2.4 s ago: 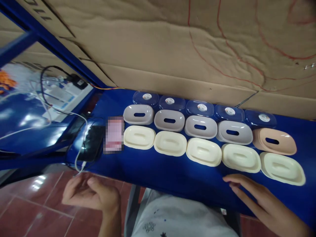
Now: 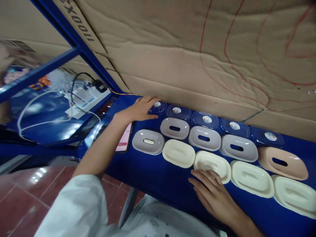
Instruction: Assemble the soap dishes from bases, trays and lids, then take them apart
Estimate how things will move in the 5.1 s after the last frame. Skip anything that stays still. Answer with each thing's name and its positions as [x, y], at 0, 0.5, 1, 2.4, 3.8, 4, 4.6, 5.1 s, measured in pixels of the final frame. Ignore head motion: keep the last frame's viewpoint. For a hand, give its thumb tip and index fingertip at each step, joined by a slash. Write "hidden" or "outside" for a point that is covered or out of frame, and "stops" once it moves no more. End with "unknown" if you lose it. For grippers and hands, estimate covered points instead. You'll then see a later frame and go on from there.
gray slotted soap tray: [148, 142] [148, 142] [151, 145] [154, 105] [149, 105] stops
gray slotted soap tray: [175, 128] [175, 128] [175, 128] [175, 128] [173, 133] [173, 153] [175, 157] [175, 157]
clear lid with sticker: [156, 107] [146, 110] [151, 141] [153, 103] [150, 103] stops
left hand: [158, 117]/[162, 100] [151, 121]/[149, 105] [152, 154]/[157, 134] [157, 111]/[154, 100] [171, 146]/[176, 126] [167, 165]/[176, 145] [172, 156]/[180, 134] [177, 126]/[181, 112]

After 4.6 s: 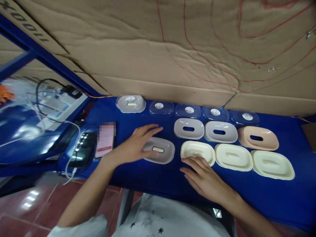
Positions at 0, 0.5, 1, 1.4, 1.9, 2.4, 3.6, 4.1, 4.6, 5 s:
gray slotted soap tray: [159, 151] [159, 151] [159, 151] [161, 151] [157, 116] [155, 107] stops
gray slotted soap tray: [189, 129] [189, 129] [189, 129] [189, 129] [189, 129] [189, 129] [189, 129] [191, 140] [178, 157] [178, 153]
clear lid with sticker: [161, 108] [161, 112] [159, 150] [160, 148] [156, 113] [154, 104] stops
left hand: [158, 150]/[163, 127] [162, 121]/[164, 106] [152, 163]/[164, 146] [152, 161]/[165, 145] [153, 122]/[159, 110] [169, 125]/[175, 113] [150, 201]/[159, 201] unknown
right hand: [188, 175]/[181, 170] [189, 173]/[182, 168] [188, 173]/[181, 169] [188, 173]/[181, 168] [188, 173]/[182, 168] [188, 173]/[181, 168] [197, 150]/[190, 139] [195, 156]/[189, 149] [185, 173]/[176, 168] [184, 168]/[174, 162]

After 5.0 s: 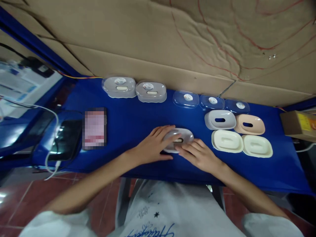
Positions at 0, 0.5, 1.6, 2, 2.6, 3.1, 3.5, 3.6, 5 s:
cream soap dish base: [228, 141] [228, 141] [228, 141] [228, 141] [228, 141] [228, 141] [228, 141] [228, 141] [173, 127]
gray slotted soap tray: [178, 140] [176, 130] [171, 126] [169, 125] [170, 126] [181, 104] [180, 98] stops
gray slotted soap tray: [220, 120] [220, 120] [220, 120] [220, 120] [220, 120] [220, 120] [220, 120] [220, 120] [210, 126]
clear lid with sticker: [186, 99] [186, 99] [184, 99] [188, 105] [170, 123] [181, 102] [181, 95] stops
left hand: [172, 155]/[180, 137] [170, 144]/[176, 124] [166, 138]/[171, 117] [160, 136]/[165, 110] [164, 136]/[166, 110] [164, 130]/[168, 112] [164, 130]/[169, 116] [164, 130]/[169, 116] [165, 136]/[170, 115]
right hand: [184, 154]/[175, 149] [182, 142]/[171, 136] [189, 112]/[188, 100] [185, 116]/[187, 99] [172, 136]/[167, 119] [183, 113]/[181, 98] [193, 108]/[193, 90] [198, 111]/[197, 95] [212, 136]/[214, 119]

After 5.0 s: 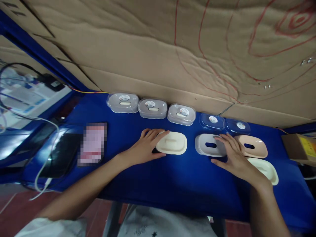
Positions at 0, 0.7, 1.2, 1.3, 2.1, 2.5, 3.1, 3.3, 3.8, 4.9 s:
gray slotted soap tray: [211, 145] [179, 155] [177, 154] [177, 154] [176, 152] [176, 153] [178, 160] [191, 142] [208, 125] [207, 119]
clear lid with sticker: [212, 122] [212, 122] [212, 122] [212, 122] [206, 128] [204, 136] [179, 158] [192, 140] [208, 122] [208, 117]
left hand: [164, 154]/[170, 132] [170, 171]/[176, 140] [170, 167]/[177, 142] [170, 166]/[177, 142] [168, 164]/[175, 141] [168, 165]/[174, 138] [171, 171]/[176, 140] [169, 162]/[176, 141] [168, 160]/[176, 144] [168, 159]/[176, 144]
right hand: [212, 156]/[214, 138] [183, 168]/[183, 149] [181, 167]/[181, 150] [182, 166]/[181, 150] [204, 139]/[208, 126] [200, 149]/[204, 134] [183, 173]/[177, 156] [197, 153]/[194, 139] [206, 139]/[206, 126] unknown

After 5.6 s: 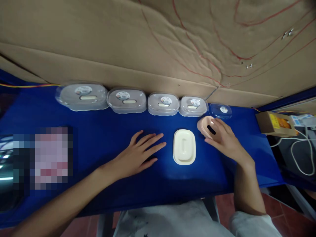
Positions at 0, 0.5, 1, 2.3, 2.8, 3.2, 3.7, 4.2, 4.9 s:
peach slotted soap tray: [209, 128] [190, 137] [186, 148] [169, 154] [169, 155] [169, 154] [168, 151] [169, 155] [169, 152]
clear lid with sticker: [221, 111] [221, 111] [221, 111] [221, 111] [213, 127] [201, 142] [199, 135] [169, 154] [169, 150]
left hand: [155, 156]/[165, 144] [160, 173]/[170, 166] [160, 172]/[167, 166] [160, 167]/[164, 142] [159, 167]/[165, 144] [160, 167]/[165, 142] [160, 164]/[162, 138] [165, 169]/[162, 136] [164, 167]/[164, 136]
right hand: [209, 137]/[211, 121] [189, 150]/[190, 134] [183, 159]/[182, 142] [197, 137]/[196, 122] [206, 139]/[211, 118] [200, 152]/[200, 129] [195, 151]/[197, 126] [171, 171]/[169, 145] [168, 168]/[171, 138]

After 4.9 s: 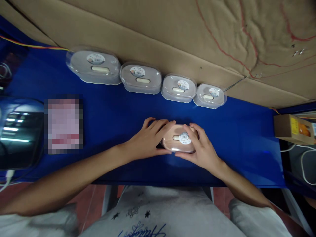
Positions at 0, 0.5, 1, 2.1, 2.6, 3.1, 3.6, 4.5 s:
gray slotted soap tray: [96, 69] [96, 69] [96, 69] [94, 67] [96, 67] [94, 68] [96, 69] [129, 83]
gray slotted soap tray: [141, 80] [141, 80] [141, 80] [141, 80] [141, 80] [141, 80] [141, 80] [168, 87]
gray slotted soap tray: [179, 90] [179, 90] [179, 90] [179, 90] [179, 90] [179, 90] [179, 90] [201, 96]
gray slotted soap tray: [210, 97] [210, 97] [210, 97] [210, 97] [210, 97] [210, 97] [210, 97] [231, 104]
peach slotted soap tray: [178, 139] [180, 140] [179, 142] [238, 108] [240, 109] [238, 109] [237, 107] [252, 110]
clear lid with sticker: [95, 65] [95, 65] [95, 65] [94, 63] [96, 63] [93, 64] [95, 66] [130, 79]
clear lid with sticker: [141, 76] [141, 76] [141, 76] [141, 76] [141, 76] [141, 76] [141, 76] [168, 84]
clear lid with sticker: [179, 87] [179, 87] [179, 87] [179, 87] [179, 87] [179, 87] [179, 87] [203, 93]
clear lid with sticker: [211, 95] [211, 95] [211, 95] [211, 95] [211, 95] [211, 95] [211, 95] [232, 101]
clear lid with sticker: [180, 138] [182, 140] [182, 141] [241, 106] [245, 108] [242, 107] [241, 105] [256, 108]
left hand: [172, 153]/[176, 122] [171, 154]/[176, 126] [172, 157]/[179, 128] [134, 93]/[123, 69] [120, 86]/[104, 64] [119, 90]/[102, 66] [119, 89]/[104, 69] [135, 100]/[125, 75]
right hand: [176, 154]/[184, 125] [180, 156]/[185, 124] [178, 159]/[185, 127] [237, 117]/[245, 106] [237, 117]/[253, 105] [241, 117]/[254, 107] [240, 116]/[252, 105] [250, 115]/[265, 107]

